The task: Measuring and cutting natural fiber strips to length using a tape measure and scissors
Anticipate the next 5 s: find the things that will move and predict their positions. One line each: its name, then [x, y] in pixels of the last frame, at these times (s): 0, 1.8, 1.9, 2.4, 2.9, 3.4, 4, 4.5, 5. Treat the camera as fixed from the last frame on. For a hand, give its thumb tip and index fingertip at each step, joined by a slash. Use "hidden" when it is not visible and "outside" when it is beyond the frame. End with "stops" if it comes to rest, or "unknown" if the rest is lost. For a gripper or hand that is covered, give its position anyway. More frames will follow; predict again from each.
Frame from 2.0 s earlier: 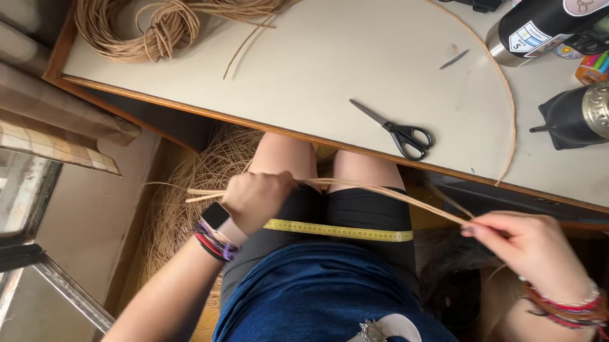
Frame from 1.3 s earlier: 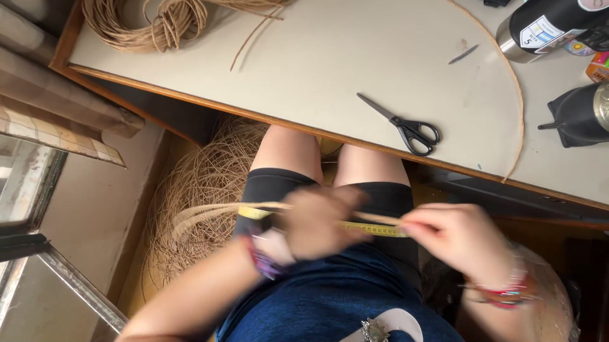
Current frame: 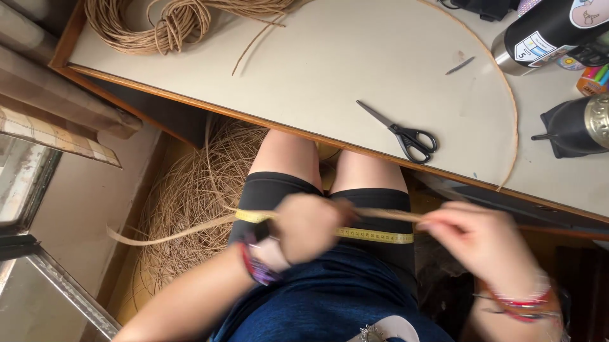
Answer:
black-handled scissors: [399, 131] [399, 131] [399, 131] [399, 131] [399, 131] [399, 131] [399, 131] [399, 131] [390, 142]
bunch of tan fiber strips: [366, 213] [357, 195] [357, 202] [359, 196] [353, 197] [359, 205] [367, 218] [373, 217] [326, 186]
left hand: [350, 210]/[338, 214] [283, 189]/[273, 189] [311, 208]/[300, 188] [305, 201]/[298, 189] [291, 195]/[294, 189] [307, 204]/[307, 206] [342, 223]/[339, 223] [379, 225]/[373, 207] [321, 191]/[325, 190]
right hand: [429, 226]/[421, 227] [452, 224]/[442, 223] [422, 225]/[416, 224] [427, 224]/[423, 224] [427, 224]/[422, 223] [428, 223]/[420, 228] [411, 229]/[408, 227] [383, 210]/[384, 218] [406, 170]/[405, 136]

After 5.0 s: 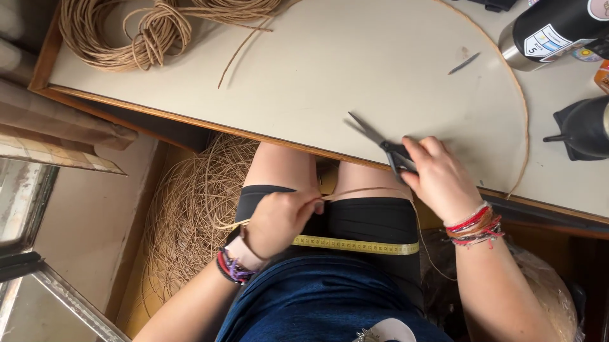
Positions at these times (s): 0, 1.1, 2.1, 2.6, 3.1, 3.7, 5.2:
black-handled scissors: [390, 148] [379, 242] [397, 139] stops
bunch of tan fiber strips: [324, 199] [358, 237] [358, 162] [377, 173] [329, 184] [369, 198] [383, 246]
single long tan fiber strand: [371, 189] hidden [398, 175] hidden hidden hidden hidden
left hand: [318, 204]/[322, 202] [353, 241]/[358, 261] [358, 169]/[378, 167] [374, 178]/[389, 192] [239, 144]/[230, 131] [285, 193]/[273, 208] [383, 251]/[372, 233]
right hand: [408, 176]/[406, 141] [384, 263]/[369, 254] [390, 192]/[370, 185] [374, 201]/[361, 193] [431, 219]/[440, 238] [473, 227]/[483, 239] [398, 244]/[411, 250]

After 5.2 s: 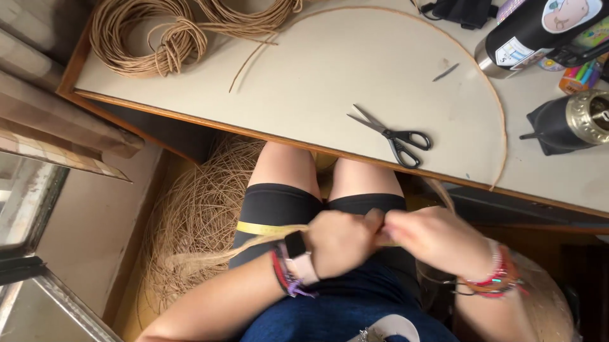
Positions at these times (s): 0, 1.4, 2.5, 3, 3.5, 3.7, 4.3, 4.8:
bunch of tan fiber strips: [381, 235] [360, 191] [376, 194] [372, 192] [363, 197] [357, 204] [353, 212] [355, 201]
left hand: [382, 238]/[370, 223] [279, 197]/[265, 194] [280, 194]/[275, 195] [317, 158]/[303, 165] [301, 170]/[291, 176] [294, 200]/[287, 202] [345, 228]/[336, 182] [307, 207]/[298, 201]
right hand: [395, 233]/[407, 239] [454, 225]/[454, 229] [472, 219]/[476, 230] [436, 218]/[440, 223] [430, 221]/[431, 226] [416, 221]/[418, 221] [390, 223]/[393, 223] [417, 223]/[417, 228]

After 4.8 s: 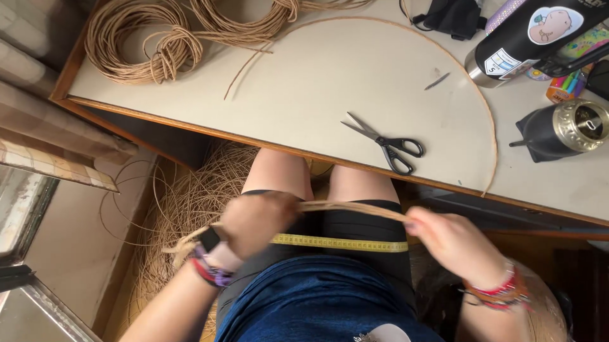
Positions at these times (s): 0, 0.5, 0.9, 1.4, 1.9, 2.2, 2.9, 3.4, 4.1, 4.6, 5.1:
black-handled scissors: [383, 142] [384, 143] [379, 168] [362, 219] [371, 210] [396, 144] [390, 140] stops
bunch of tan fiber strips: [350, 207] [344, 204] [306, 182] [329, 199] [327, 197] [328, 196] [338, 158] [324, 171] [359, 207] [367, 231] [368, 242]
single long tan fiber strand: hidden [398, 210] [370, 184] [387, 194] [384, 201] [382, 206] [346, 178] hidden hidden hidden hidden
left hand: [303, 213]/[294, 207] [342, 210]/[335, 218] [304, 190]/[306, 208] [321, 206]/[320, 224] [323, 211]/[320, 234] [321, 204]/[322, 228] [339, 164]/[358, 166] [277, 118]/[283, 115] [302, 191]/[293, 212] [365, 231]/[343, 225] [366, 262]/[373, 218]
right hand: [412, 229]/[412, 234] [404, 166]/[404, 142] [399, 188]/[392, 160] [359, 237]/[350, 233] [373, 227]/[362, 228] [407, 166]/[410, 146] [350, 207]/[351, 228] [369, 208]/[364, 223] [419, 229]/[420, 232] [390, 239]/[394, 240] [378, 235]/[382, 236]

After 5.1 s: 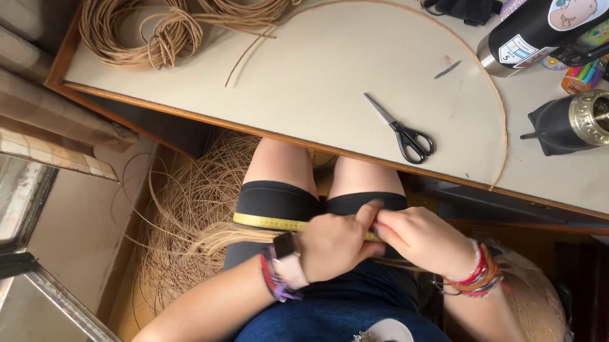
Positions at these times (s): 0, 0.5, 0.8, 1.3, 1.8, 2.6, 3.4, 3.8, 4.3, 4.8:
bunch of tan fiber strips: [373, 235] [356, 202] [361, 200] [368, 212] [382, 232] [359, 190] [382, 232] [367, 196] [370, 180] [360, 190]
left hand: [372, 255]/[379, 211] [320, 215]/[311, 170] [288, 151]/[283, 161] [353, 191]/[342, 198] [388, 234]/[360, 222] [278, 183]/[267, 186] [388, 234]/[366, 213] [297, 200]/[292, 185] [276, 180]/[269, 178] [299, 177]/[284, 176]
right hand: [383, 228]/[388, 228] [422, 228]/[413, 220] [437, 228]/[449, 242] [414, 228]/[419, 233] [399, 229]/[406, 234] [443, 217]/[459, 234] [397, 225]/[407, 231] [437, 217]/[440, 226] [467, 219]/[470, 226] [437, 216]/[445, 225]

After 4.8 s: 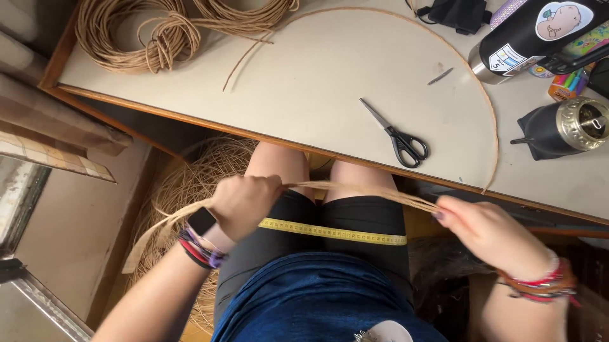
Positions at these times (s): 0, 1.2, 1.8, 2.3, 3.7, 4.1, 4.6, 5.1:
black-handled scissors: [394, 133] [395, 129] [405, 158] [374, 215] [401, 115] stops
bunch of tan fiber strips: [357, 189] [357, 189] [313, 175] [344, 202] [161, 236] hidden hidden hidden
yellow tape measure: [328, 233] [328, 233] [328, 233] [328, 233] [328, 233] [309, 220] [343, 223] [341, 224]
single long tan fiber strand: hidden [395, 179] [373, 163] [401, 181] [295, 194] [292, 194] [354, 195] [350, 203]
left hand: [297, 177]/[281, 176] [362, 195]/[352, 206] [312, 178]/[314, 198] [343, 207]/[338, 226] [250, 210]/[241, 188] [284, 218]/[283, 216] [328, 225]/[335, 222] [328, 223]/[329, 220]
right hand: [433, 214]/[441, 223] [409, 164]/[400, 148] [417, 183]/[411, 161] [369, 241]/[358, 226] [311, 201]/[313, 217] [310, 203]/[310, 214] [368, 202]/[356, 203] [365, 216]/[358, 227]

